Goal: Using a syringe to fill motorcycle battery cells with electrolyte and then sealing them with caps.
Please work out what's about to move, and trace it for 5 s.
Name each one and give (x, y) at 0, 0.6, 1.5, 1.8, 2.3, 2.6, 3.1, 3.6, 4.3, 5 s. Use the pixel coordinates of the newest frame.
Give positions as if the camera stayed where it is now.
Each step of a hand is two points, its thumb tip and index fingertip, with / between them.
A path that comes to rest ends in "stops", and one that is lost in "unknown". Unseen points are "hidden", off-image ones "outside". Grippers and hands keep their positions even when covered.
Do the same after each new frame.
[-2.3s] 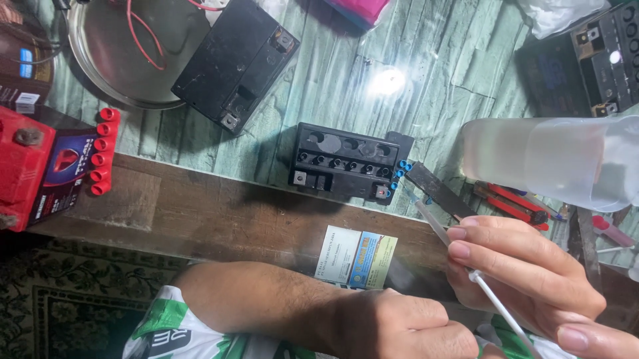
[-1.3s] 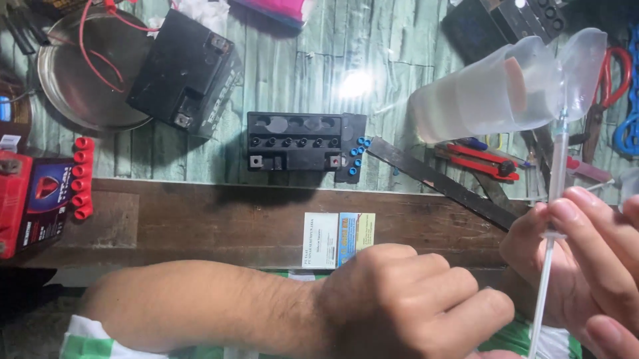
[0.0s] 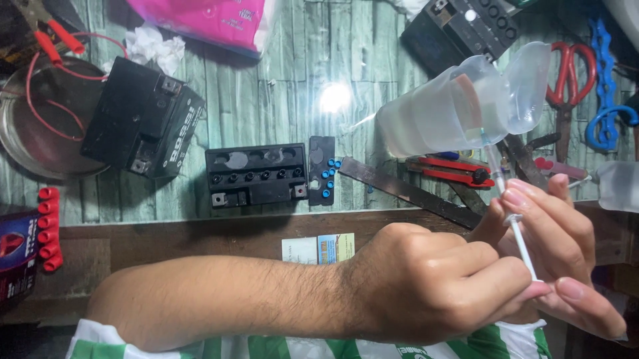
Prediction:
small clear syringe: (505, 194) (503, 193) (463, 242) (341, 251) (313, 235) (316, 231) (327, 233) (319, 227) (311, 222) (311, 236)
left hand: (544, 289)/(479, 289) (528, 258)/(492, 267) (312, 256)/(293, 257) (304, 281)/(290, 278) (322, 289)/(283, 297) (295, 278)/(296, 303) (330, 284)/(309, 301) (357, 269)/(315, 273) (335, 256)/(311, 242) (316, 294)/(319, 294)
right hand: (502, 219)/(567, 273) (476, 230)/(533, 248) (489, 277)/(487, 252) (413, 304)/(359, 258) (369, 290)/(333, 250) (373, 277)/(337, 245) (355, 295)/(343, 239) (364, 260)/(338, 239) (376, 268)/(341, 245) (340, 286)/(339, 250)

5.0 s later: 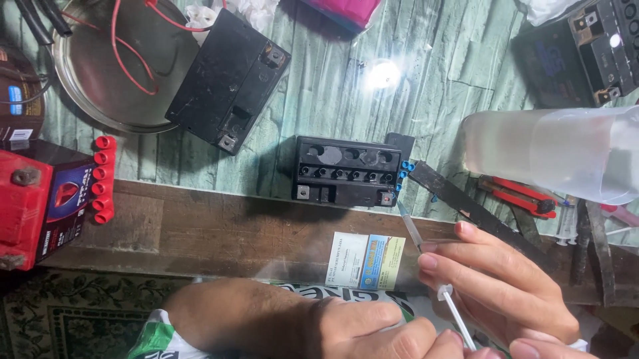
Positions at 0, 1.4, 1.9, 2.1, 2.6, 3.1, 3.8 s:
small clear syringe: (430, 263) (468, 286) (453, 268) stops
left hand: (463, 345)/(448, 335) outside outside outside/(530, 358) (512, 351)/(529, 351) (514, 347)/(511, 343) (512, 338)/(511, 337)
right hand: (470, 331)/(445, 277) outside/(552, 353) outside/(528, 337) (540, 357)/(528, 337) (515, 335)/(529, 335) (534, 345)/(532, 339) (521, 330)/(515, 332)

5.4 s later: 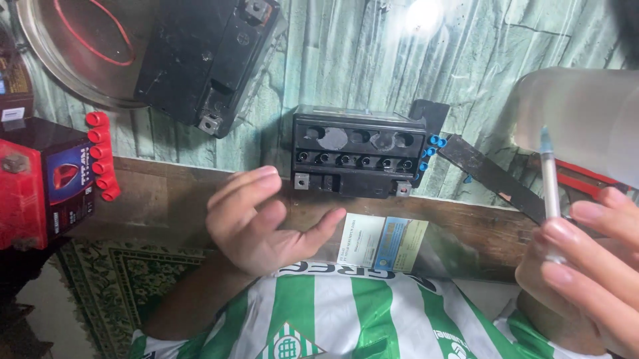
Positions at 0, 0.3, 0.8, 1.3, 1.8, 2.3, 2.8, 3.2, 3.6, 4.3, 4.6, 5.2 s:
small clear syringe: (551, 204) (492, 174) (465, 182) (465, 182) (465, 182) (465, 182) (465, 182) (465, 182) (465, 182) hidden hidden hidden
left hand: (340, 212)/(272, 200) (330, 198)/(268, 152) (323, 190)/(274, 129) (320, 171)/(293, 93) (308, 182)/(283, 104) (322, 218)/(281, 157) (323, 249)/(294, 234) (313, 330)/(332, 317) (293, 314)/(303, 294) (251, 167)/(258, 204) (242, 173)/(257, 218) (276, 167)/(282, 170)
right hand: (557, 279)/(555, 260) (487, 204)/(475, 209) (479, 218)/(469, 208) (460, 173)/(449, 162) (451, 158)/(431, 145) (424, 157)/(427, 157) (434, 176)/(448, 179) (345, 303)/(349, 291) (323, 277)/(330, 274) (309, 177)/(303, 180) (310, 175)/(302, 171) (308, 172)/(310, 175)

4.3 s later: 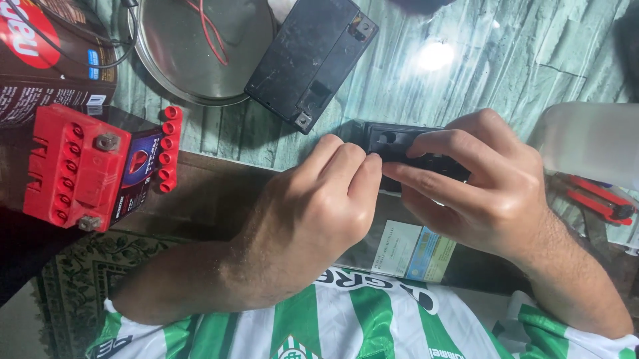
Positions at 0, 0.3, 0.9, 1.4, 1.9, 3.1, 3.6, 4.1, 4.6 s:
small blue cap: hidden hidden hidden hidden hidden hidden (441, 210) (412, 191) (399, 167)
left hand: (351, 152)/(354, 184) (335, 159)/(351, 197) (360, 157)/(367, 160) (344, 163)/(363, 157) (356, 167)/(362, 163) (366, 166)/(380, 152) (424, 199)/(427, 181) (408, 188)/(411, 176) (381, 156)/(374, 185)
right hand: (395, 166)/(394, 166) (393, 165)/(389, 160) (390, 163)/(392, 165) (389, 167)/(377, 159) (395, 174)/(395, 169) (477, 152)/(481, 154) (437, 209)/(446, 204) (410, 188)/(411, 182) (417, 170)/(402, 169)

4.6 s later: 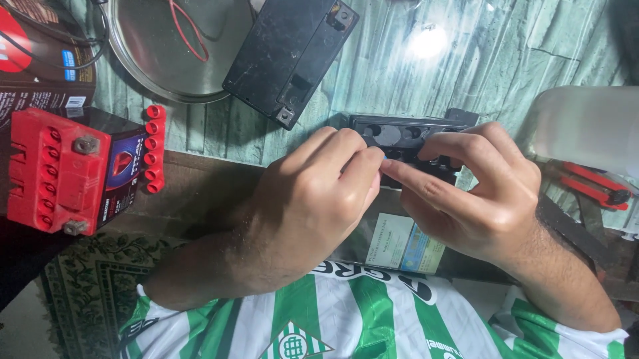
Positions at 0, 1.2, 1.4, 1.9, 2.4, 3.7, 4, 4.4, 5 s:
left hand: (366, 148)/(359, 179) (363, 147)/(367, 151) (353, 149)/(367, 151) (361, 155)/(369, 150) (353, 154)/(384, 147) (473, 224)/(476, 208) (449, 220)/(452, 203) (402, 152)/(409, 145) (402, 151)/(411, 141)
right hand: (404, 162)/(388, 162) (400, 162)/(386, 153) (392, 155)/(391, 158) (403, 176)/(385, 157) (533, 162)/(519, 144) (466, 215)/(463, 206) (443, 216)/(430, 212) (429, 167)/(413, 165) (430, 155)/(406, 152)

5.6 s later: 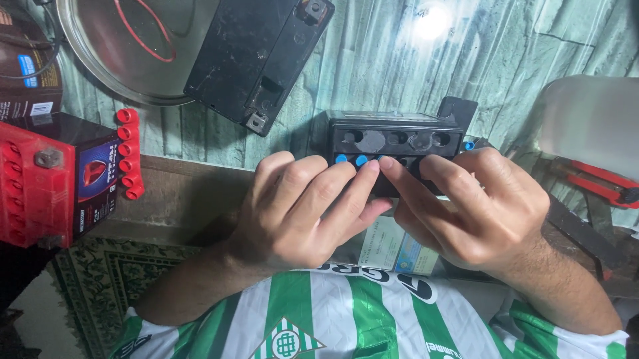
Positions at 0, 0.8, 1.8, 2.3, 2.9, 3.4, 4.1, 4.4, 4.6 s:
small blue cap: (468, 146) (468, 146) (476, 211) hidden hidden hidden (420, 163) (427, 164) (430, 170)
left hand: (389, 204)/(371, 166) (403, 219)/(389, 162) (452, 223)/(453, 209) (444, 258)/(447, 232) (394, 156)/(404, 162) (388, 162)/(412, 162) (396, 189)/(414, 166) (413, 194)/(425, 166) (432, 211)/(440, 180)
right hand: (391, 181)/(385, 158) (519, 172)/(509, 160) (478, 218)/(489, 210) (441, 240)/(436, 239) (426, 184)/(413, 175) (425, 179)/(413, 168) (516, 176)/(513, 166) (464, 178)/(456, 164) (467, 174)/(471, 165)

